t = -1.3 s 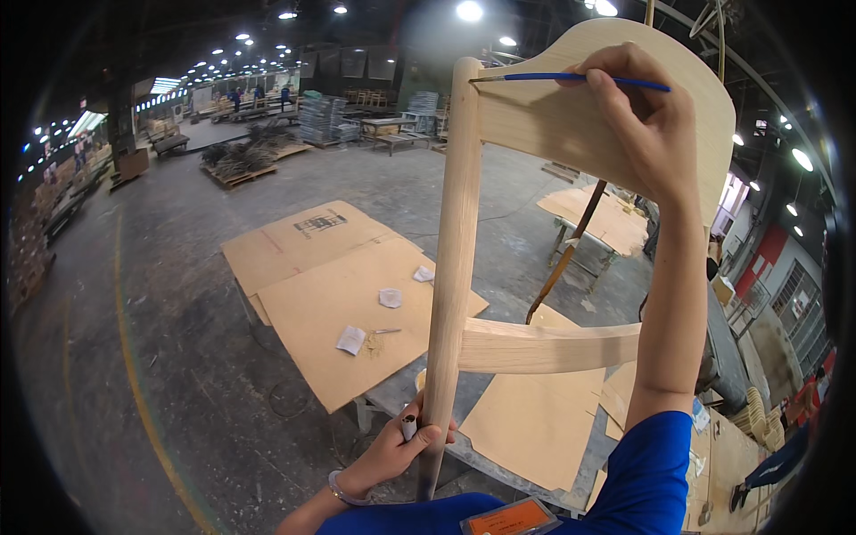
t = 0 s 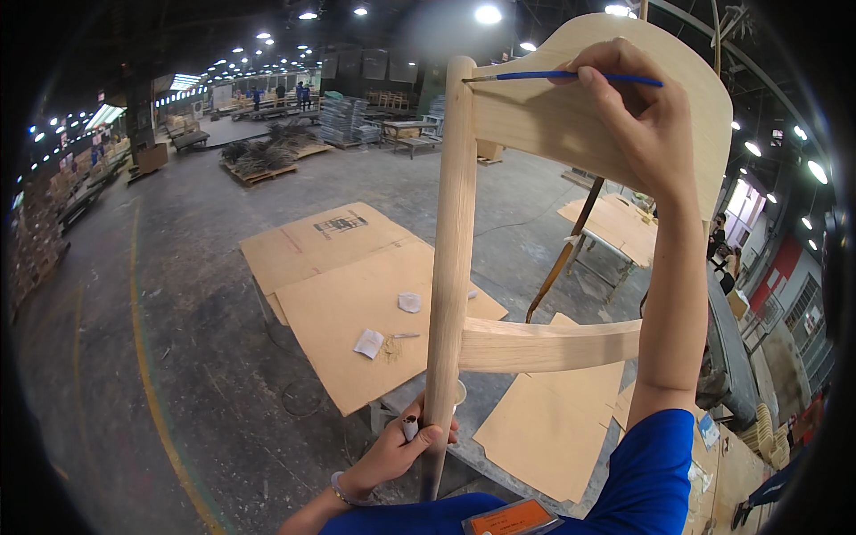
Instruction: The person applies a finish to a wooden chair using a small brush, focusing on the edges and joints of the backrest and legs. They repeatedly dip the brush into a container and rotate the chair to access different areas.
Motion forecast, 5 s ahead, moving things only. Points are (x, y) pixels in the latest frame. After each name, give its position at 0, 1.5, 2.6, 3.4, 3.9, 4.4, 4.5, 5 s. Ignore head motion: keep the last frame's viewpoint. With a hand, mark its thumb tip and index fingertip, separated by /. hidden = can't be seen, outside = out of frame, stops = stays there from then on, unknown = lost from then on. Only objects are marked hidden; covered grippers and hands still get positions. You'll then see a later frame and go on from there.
small blue paintbrush: (564, 75) (522, 63) (476, 47) (446, 43) (427, 40) (457, 13) (479, 16) (599, 296)
wooden chair back frame: (568, 346) (541, 329) (510, 318) (490, 312) (477, 306) (461, 298) (454, 297) (417, 271)
folded piece of sandpaper: (411, 428) (392, 417) (367, 408) (353, 404) (344, 399) (331, 390) (323, 384) (264, 353)
left hand: (440, 426)/(443, 390) (421, 416)/(422, 377) (395, 406)/(399, 370) (380, 401)/(384, 367) (370, 396)/(375, 362) (355, 386)/(362, 353) (348, 381)/(353, 349) (285, 342)/(295, 324)
right hand: (585, 76)/(580, 75) (542, 61)/(537, 59) (496, 43)/(496, 44) (463, 38)/(462, 39) (444, 33)/(444, 35) (479, 12)/(468, 9) (519, 28)/(499, 11) (609, 355)/(609, 312)

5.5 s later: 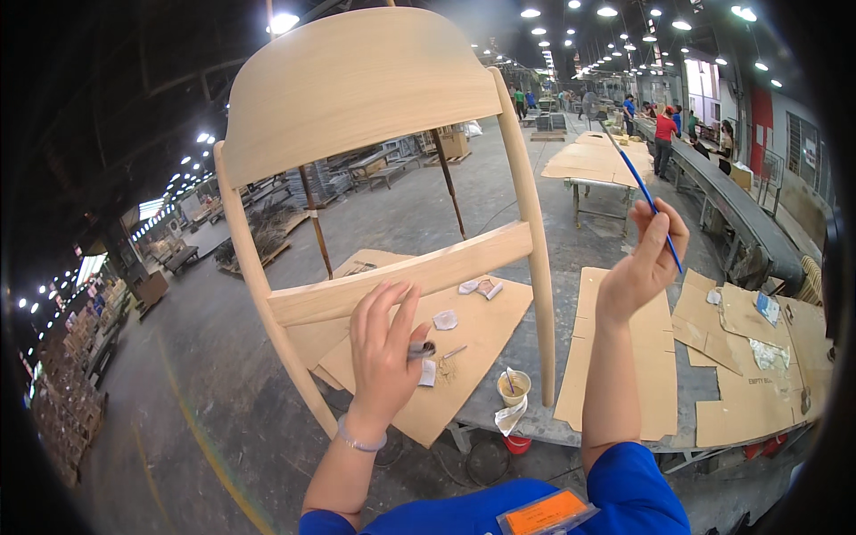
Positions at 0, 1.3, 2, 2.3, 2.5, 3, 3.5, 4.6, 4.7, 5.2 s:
small blue paintbrush: (643, 190) (535, 86) (508, 91) (499, 92) (494, 92) (480, 94) (467, 95) (443, 102) (438, 105) (430, 101)
wooden chair back frame: (408, 280) (415, 288) (403, 298) (397, 300) (393, 301) (383, 302) (375, 305) (359, 311) (357, 312) (351, 307)
folded piece of sandpaper: (420, 350) (437, 296) (427, 303) (421, 305) (417, 305) (408, 306) (398, 308) (381, 313) (378, 314) (372, 310)
left hand: (420, 325)/(417, 286) (436, 284)/(429, 256) (425, 292)/(416, 263) (421, 294)/(410, 264) (416, 298)/(405, 265) (405, 296)/(395, 266) (397, 298)/(386, 270) (379, 303)/(368, 278) (377, 303)/(365, 279) (370, 299)/(359, 274)
right hand: (663, 220)/(655, 203) (542, 81)/(536, 86) (514, 86)/(509, 90) (505, 85)/(501, 91) (499, 86)/(495, 91) (485, 87)/(480, 92) (473, 88)/(469, 93) (447, 95)/(444, 100) (443, 97)/(440, 102) (434, 94)/(432, 98)

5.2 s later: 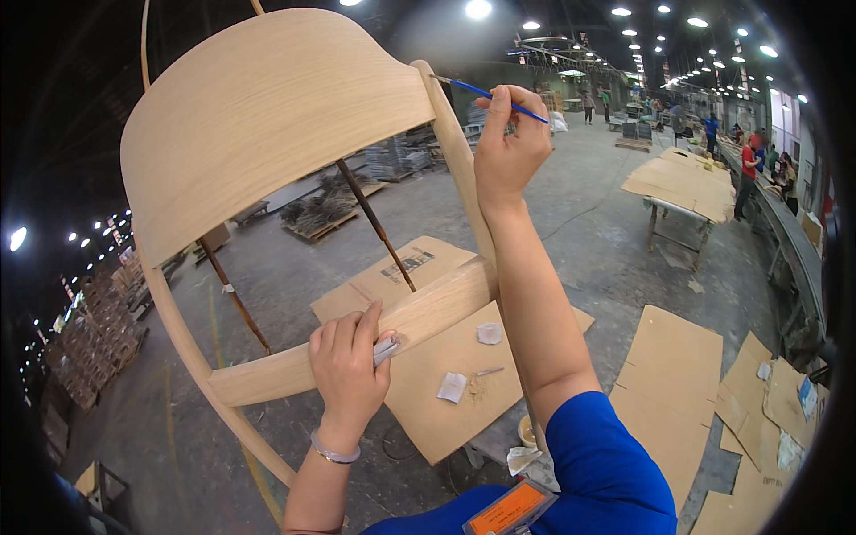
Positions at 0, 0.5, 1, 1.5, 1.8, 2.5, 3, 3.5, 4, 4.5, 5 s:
small blue paintbrush: (490, 96) (477, 98) (471, 101) (463, 106) (464, 105) (460, 107) (453, 106) (451, 108) (452, 112) (495, 104) (502, 105)
wooden chair back frame: (361, 341) (357, 342) (355, 342) (357, 342) (357, 346) (357, 346) (356, 346) (357, 348) (357, 347) (359, 343) (332, 341)
folded piece of sandpaper: (385, 349) (379, 348) (379, 348) (379, 348) (378, 350) (378, 349) (377, 348) (377, 349) (376, 348) (371, 348) (327, 340)
left hand: (386, 335)/(377, 305) (380, 336)/(370, 306) (378, 336)/(370, 306) (377, 335)/(368, 307) (378, 337)/(367, 308) (376, 336)/(367, 308) (376, 336)/(366, 308) (375, 337)/(367, 309) (376, 334)/(367, 307) (376, 335)/(362, 309) (341, 322)/(332, 320)
right hand: (496, 86)/(493, 92) (482, 91)/(481, 94) (474, 93)/(472, 98) (467, 96)/(465, 102) (468, 97)/(466, 102) (466, 99)/(463, 106) (459, 100)/(458, 103) (454, 102)/(454, 106) (456, 103)/(455, 108) (484, 108)/(478, 96) (485, 102)/(476, 106)

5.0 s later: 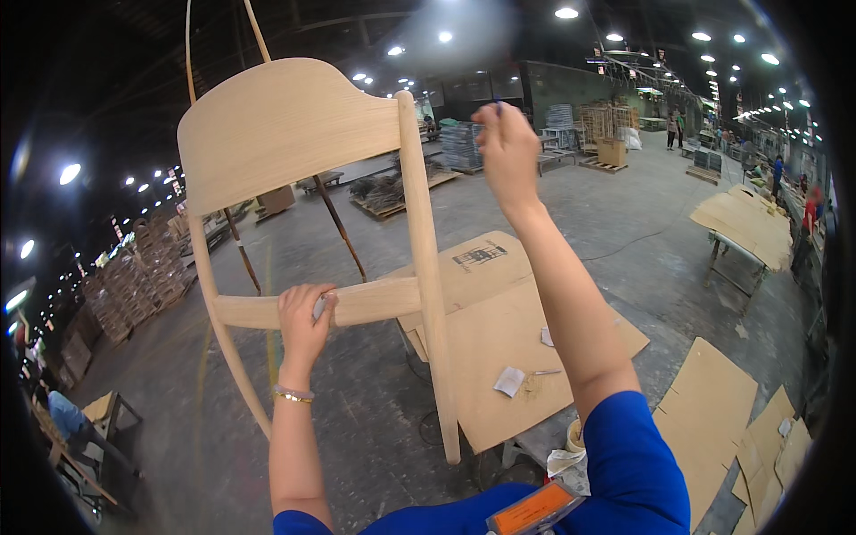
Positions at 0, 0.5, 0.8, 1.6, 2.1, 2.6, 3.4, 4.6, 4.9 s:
small blue paintbrush: (499, 110) (447, 102) (499, 124) (435, 149) (424, 150) (412, 149) (346, 229) (361, 243) (346, 239)
wooden chair back frame: (318, 306) (319, 310) (322, 309) (320, 306) (320, 303) (317, 301) (257, 299) stops
folded piece of sandpaper: (320, 306) (328, 308) (331, 307) (337, 307) (335, 306) (331, 304) (271, 303) (337, 256) (328, 247)
left hand: (333, 293)/(330, 290) (342, 297)/(336, 293) (343, 294)/(336, 291) (343, 297)/(338, 287) (340, 292)/(335, 286) (337, 289)/(331, 284) (266, 275)/(273, 257) (333, 256)/(330, 254) (327, 253)/(323, 242)
right hand: (479, 107)/(475, 110) (418, 100)/(423, 108) (522, 89)/(505, 88) (442, 151)/(438, 146) (433, 152)/(425, 148) (418, 150)/(411, 148) (357, 230)/(350, 216) (345, 267)/(343, 257) (332, 256)/(330, 241)

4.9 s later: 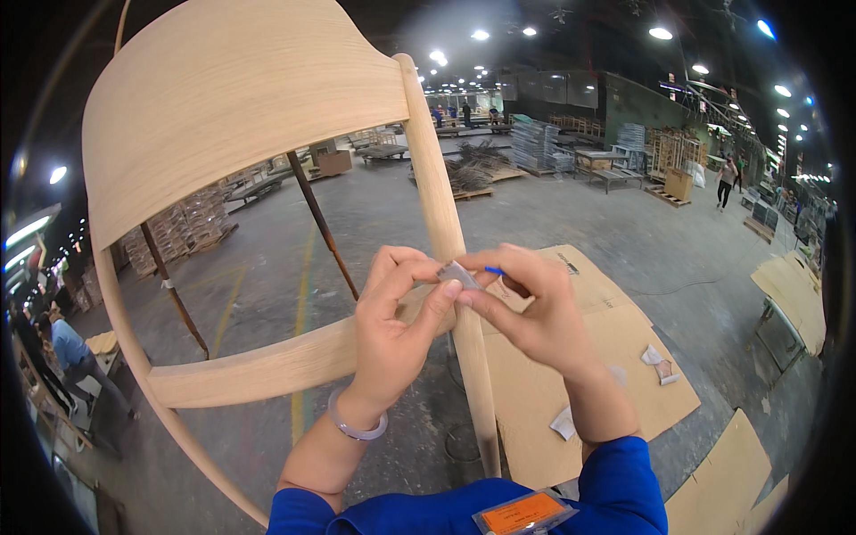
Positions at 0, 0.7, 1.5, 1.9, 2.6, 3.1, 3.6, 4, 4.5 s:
small blue paintbrush: (495, 272) (483, 118) (492, 106) (494, 88) (503, 92) (506, 190) (562, 348) (576, 415) (583, 460)
wooden chair back frame: (301, 362) (281, 373) (287, 375) (289, 375) (285, 374) (273, 370) (247, 358) stops
folded piece of sandpaper: (457, 277) (407, 114) (403, 115) (407, 92) (408, 93) (415, 225) (482, 418) (403, 461) hidden
left hand: (454, 287)/(446, 262) (439, 318)/(399, 322) (448, 324)/(406, 328) (452, 325)/(410, 328) (454, 324)/(412, 330) (435, 322)/(397, 311) (476, 399)/(486, 361) (408, 430)/(433, 434) (333, 488)/(338, 496)
right hand: (463, 295)/(461, 266) (442, 121)/(414, 107) (438, 110)/(408, 102) (445, 102)/(414, 91) (441, 102)/(416, 89) (454, 224)/(427, 215) (475, 404)/(477, 394) (606, 374)/(591, 377) (605, 452)/(596, 457)

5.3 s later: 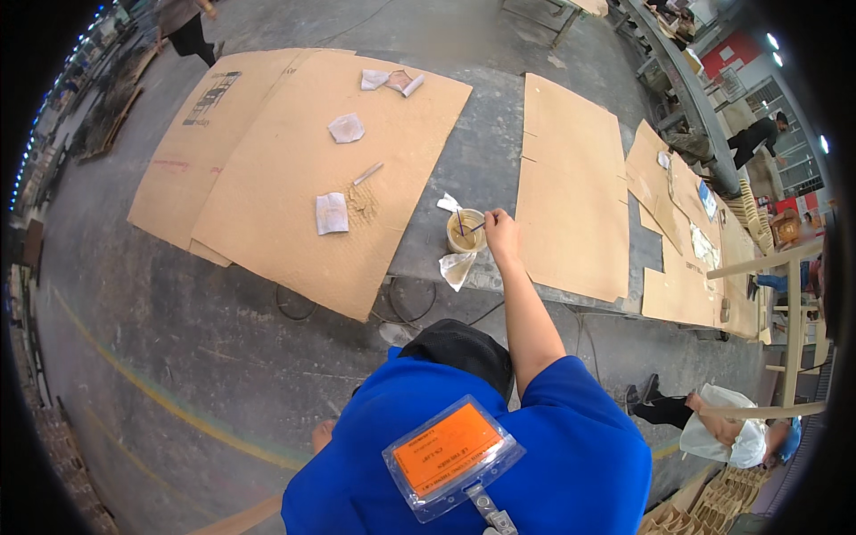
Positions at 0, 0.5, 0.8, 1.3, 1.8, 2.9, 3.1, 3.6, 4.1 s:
small blue paintbrush: (481, 225) (481, 224) (448, 187) (496, 265) (476, 270) (625, 402) (682, 420) (771, 442) hidden
left hand: (331, 420)/(331, 423) (338, 420)/(338, 422) (341, 427)/(341, 431) (340, 422)/(341, 424) (362, 453)/(359, 451) (502, 376)/(502, 357) (632, 364)/(627, 362) (784, 365)/(797, 363) (781, 373)/(794, 370)
right hand: (487, 213)/(490, 217) (488, 207)/(492, 213) (470, 165)/(465, 178) (515, 250)/(506, 259) (482, 268)/(477, 265) (631, 400)/(627, 399) (687, 423)/(681, 420) (766, 453)/(769, 446) unknown

